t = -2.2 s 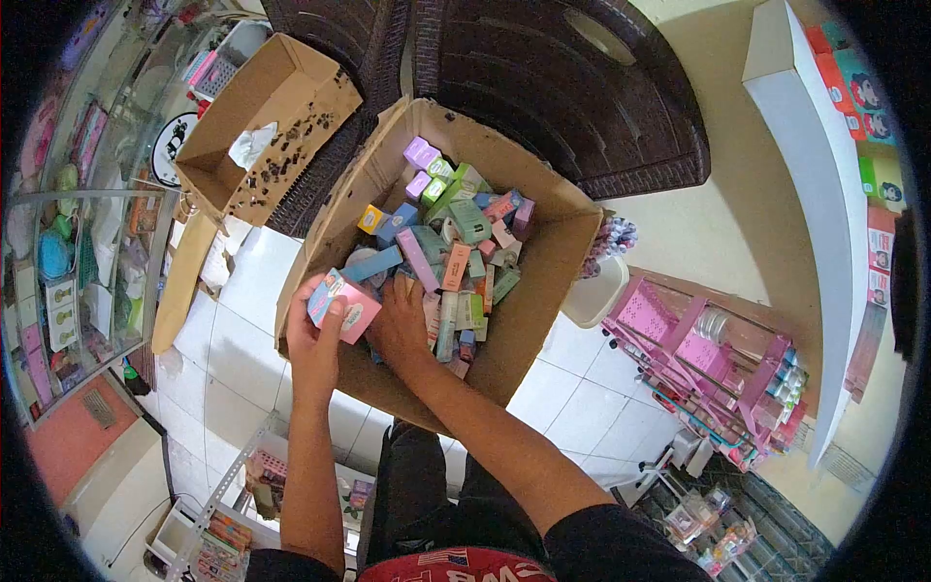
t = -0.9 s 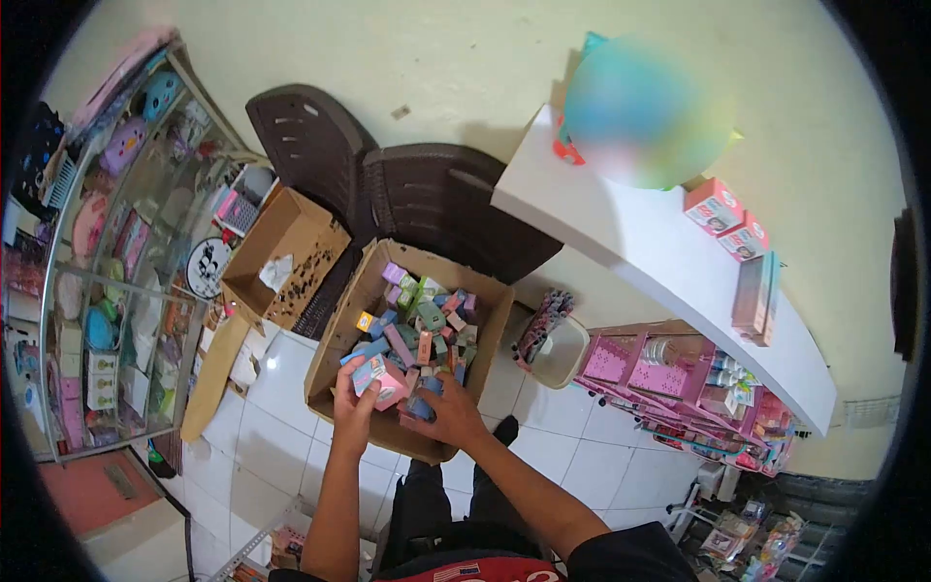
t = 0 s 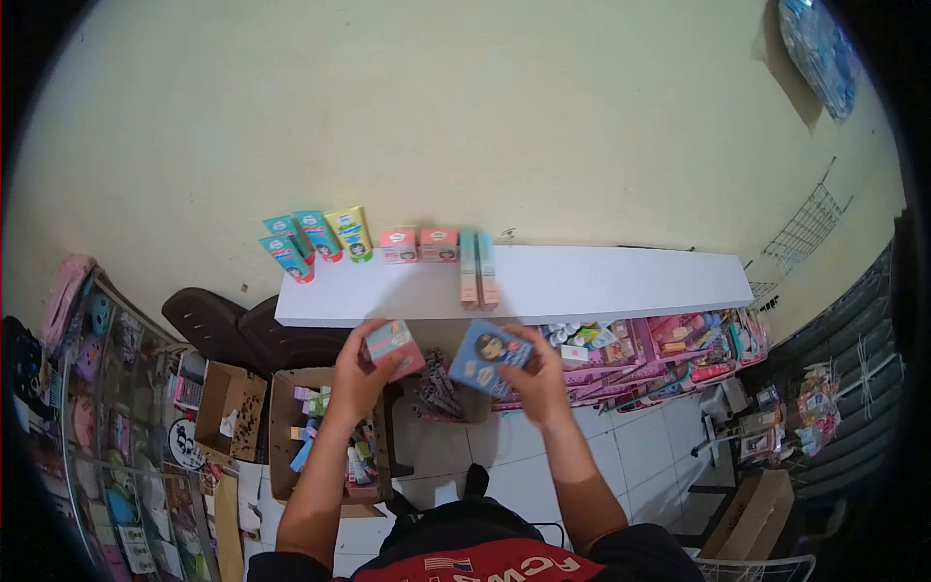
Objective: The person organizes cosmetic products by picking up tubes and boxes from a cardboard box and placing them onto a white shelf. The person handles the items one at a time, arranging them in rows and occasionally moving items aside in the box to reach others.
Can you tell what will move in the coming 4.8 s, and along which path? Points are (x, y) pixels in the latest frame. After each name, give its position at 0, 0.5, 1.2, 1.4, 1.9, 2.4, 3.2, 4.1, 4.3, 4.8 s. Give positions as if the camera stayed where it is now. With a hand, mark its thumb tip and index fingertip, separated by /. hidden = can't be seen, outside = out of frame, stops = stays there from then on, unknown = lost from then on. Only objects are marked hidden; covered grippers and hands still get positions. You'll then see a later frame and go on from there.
small pink and light-blue box: (394, 351) (402, 273) (516, 243) (527, 242) (522, 245) stops
blue Everyday powder box: (489, 358) (576, 278) (580, 246) (586, 238) (568, 235) (569, 236) (562, 238) stops
left hand: (397, 354)/(382, 324) (408, 287)/(397, 257) (525, 256)/(514, 224) (533, 252)/(525, 225) (524, 256)/(521, 226) (508, 260)/(518, 225) (506, 260)/(517, 227) (407, 363)/(399, 329) (340, 420)/(331, 398) (272, 459)/(267, 450)
right hand: (498, 368)/(506, 328) (582, 290)/(585, 261) (581, 252)/(581, 231) (590, 250)/(592, 229) (575, 250)/(580, 230) (573, 251)/(577, 231) (568, 253)/(567, 228) (555, 315)/(556, 305) (458, 381)/(456, 368) (338, 437)/(336, 428)

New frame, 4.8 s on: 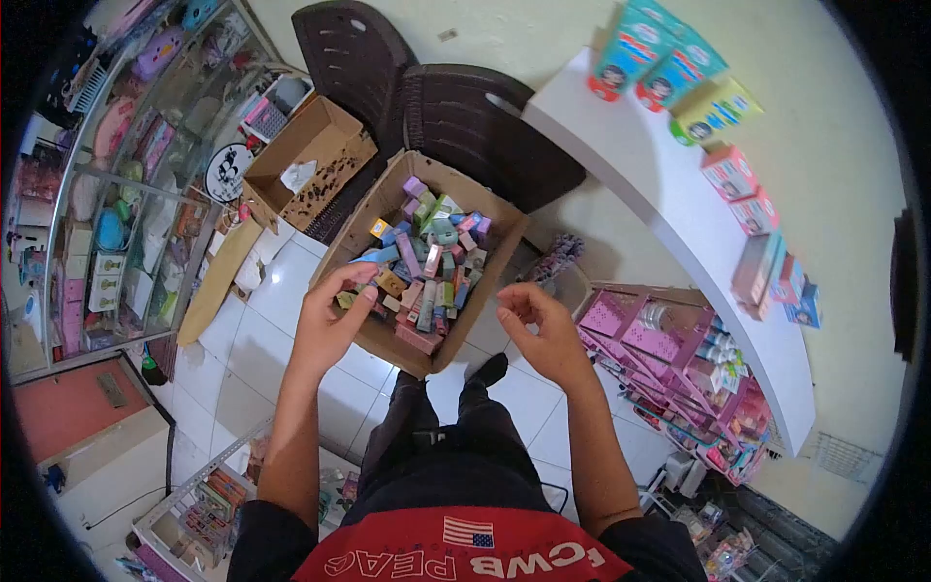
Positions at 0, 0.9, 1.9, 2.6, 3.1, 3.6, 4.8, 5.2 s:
blue Everyday powder box: hidden hidden (381, 248) (361, 254) (352, 260) (350, 258) (358, 260) (379, 255)
blue Everyday powder box: hidden hidden hidden hidden hidden hidden (425, 256) (460, 265)
left hand: (374, 290)/(371, 269) (350, 286)/(352, 277) (374, 285)/(363, 259) (356, 275)/(349, 262) (349, 280)/(341, 267) (346, 277)/(339, 266) (352, 278)/(346, 268) (363, 272)/(359, 255)
right hand: (501, 316)/(501, 299) (393, 272)/(393, 263) (373, 268)/(400, 224) (415, 244)/(418, 238) (400, 283)/(401, 278) (410, 266)/(408, 252) (419, 257)/(437, 251) (462, 275)/(490, 243)

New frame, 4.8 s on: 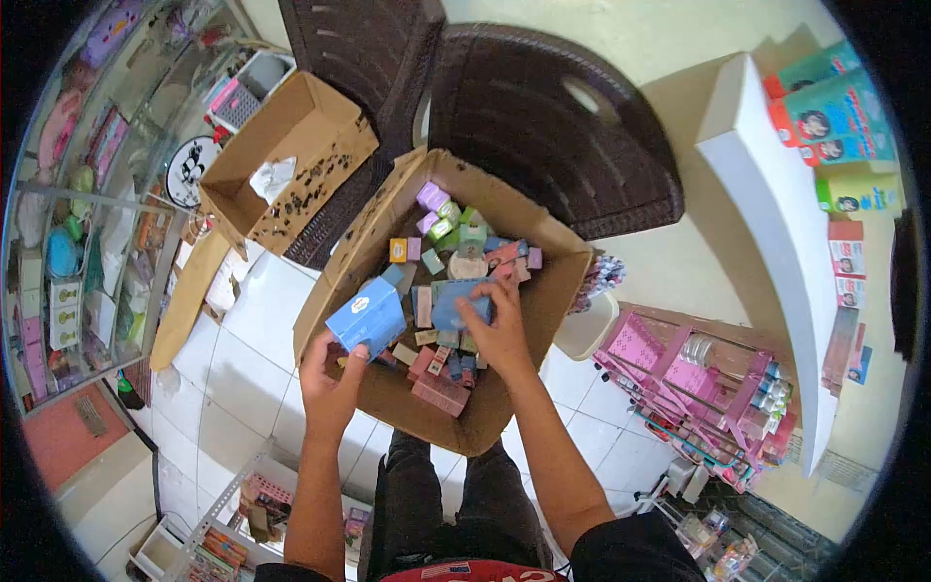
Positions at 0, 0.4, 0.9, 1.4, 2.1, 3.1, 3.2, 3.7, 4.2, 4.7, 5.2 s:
blue Everyday powder box: (367, 319) (402, 319) (525, 370) (822, 409) (834, 379) (838, 368) (838, 365) (843, 366) (851, 370) stops
blue Everyday powder box: (460, 304) (553, 353) (728, 472) (833, 490) (850, 454) (850, 449) (849, 449) (855, 460) (861, 436) (863, 438) (864, 424)
left hand: (361, 348)/(349, 330) (385, 356)/(373, 322) (515, 425)/(525, 380) (838, 473)/(869, 414) (844, 416)/(864, 401) (849, 399)/(868, 393) (848, 398)/(868, 391) (854, 399)/(869, 395) (861, 405)/(871, 402) (849, 426)/(866, 409) (849, 405)/(868, 395)
right hand: (453, 308)/(474, 296) (534, 353)/(567, 300) (664, 449)/(696, 426) (803, 494)/(813, 471) (830, 453)/(850, 434) (831, 446)/(851, 423) (830, 445)/(850, 422) (842, 450)/(859, 428) (840, 423)/(854, 414) (837, 422)/(855, 415) (842, 412)/(859, 404)

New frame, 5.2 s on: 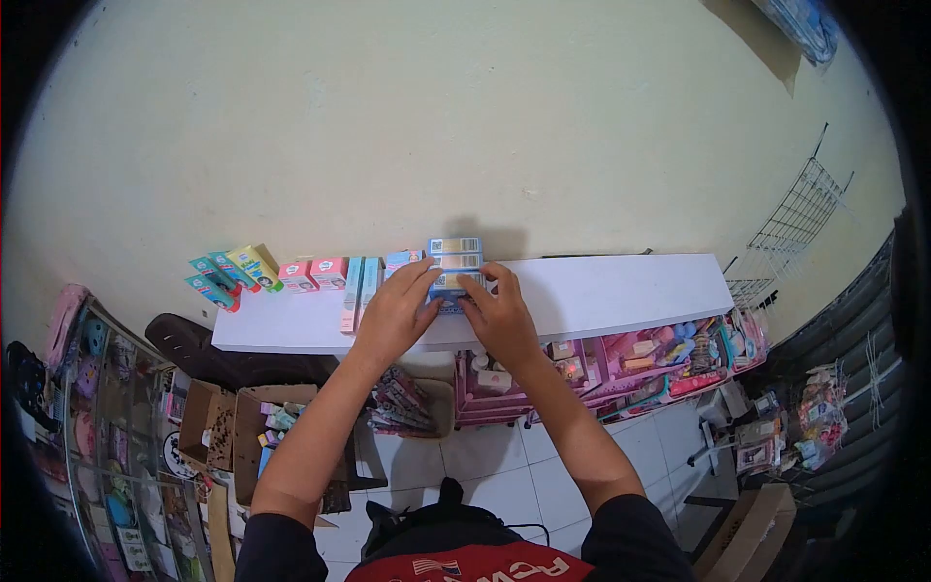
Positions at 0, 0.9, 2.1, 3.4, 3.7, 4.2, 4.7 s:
blue Everyday powder box: hidden hidden hidden (243, 461) (243, 461) (271, 467) (282, 473)
left hand: (437, 302)/(438, 270) (438, 294)/(439, 260) (215, 480)/(211, 470) (247, 483)/(245, 476) (246, 483)/(246, 477) (274, 471)/(277, 473) (286, 466)/(282, 474)
right hand: (463, 305)/(463, 278) (463, 297)/(463, 269) (266, 440)/(258, 428) (299, 462)/(296, 456) (301, 463)/(298, 454) (303, 468)/(298, 461) (293, 463)/(293, 460)

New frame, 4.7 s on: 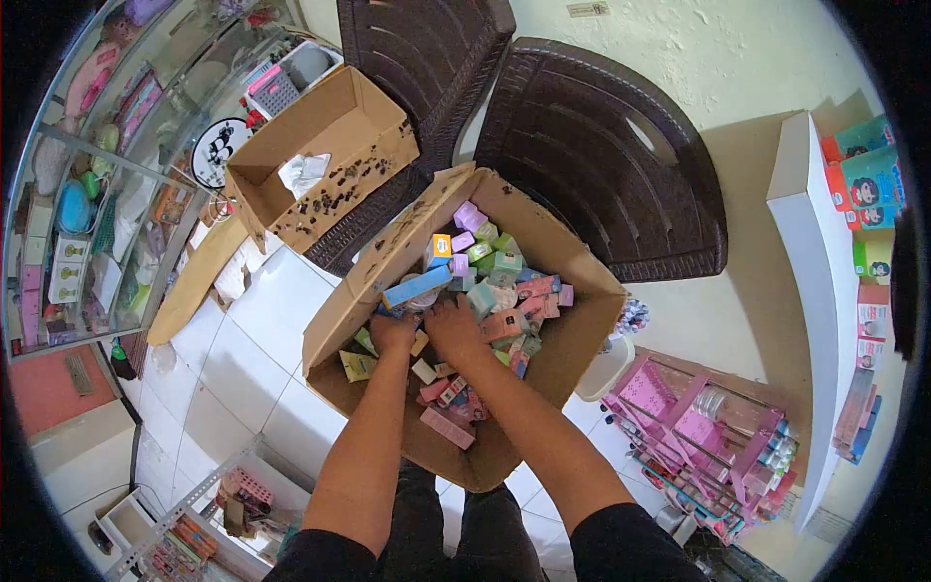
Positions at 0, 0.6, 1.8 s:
blue Everyday powder box: (390, 313) (388, 330) (696, 509)
blue Everyday powder box: hidden (446, 346) (737, 504)
left hand: (407, 311)/(384, 311) (392, 336)/(378, 332) (687, 538)/(703, 480)
right hand: (435, 327)/(434, 318) (466, 361)/(467, 334) (760, 493)/(761, 466)

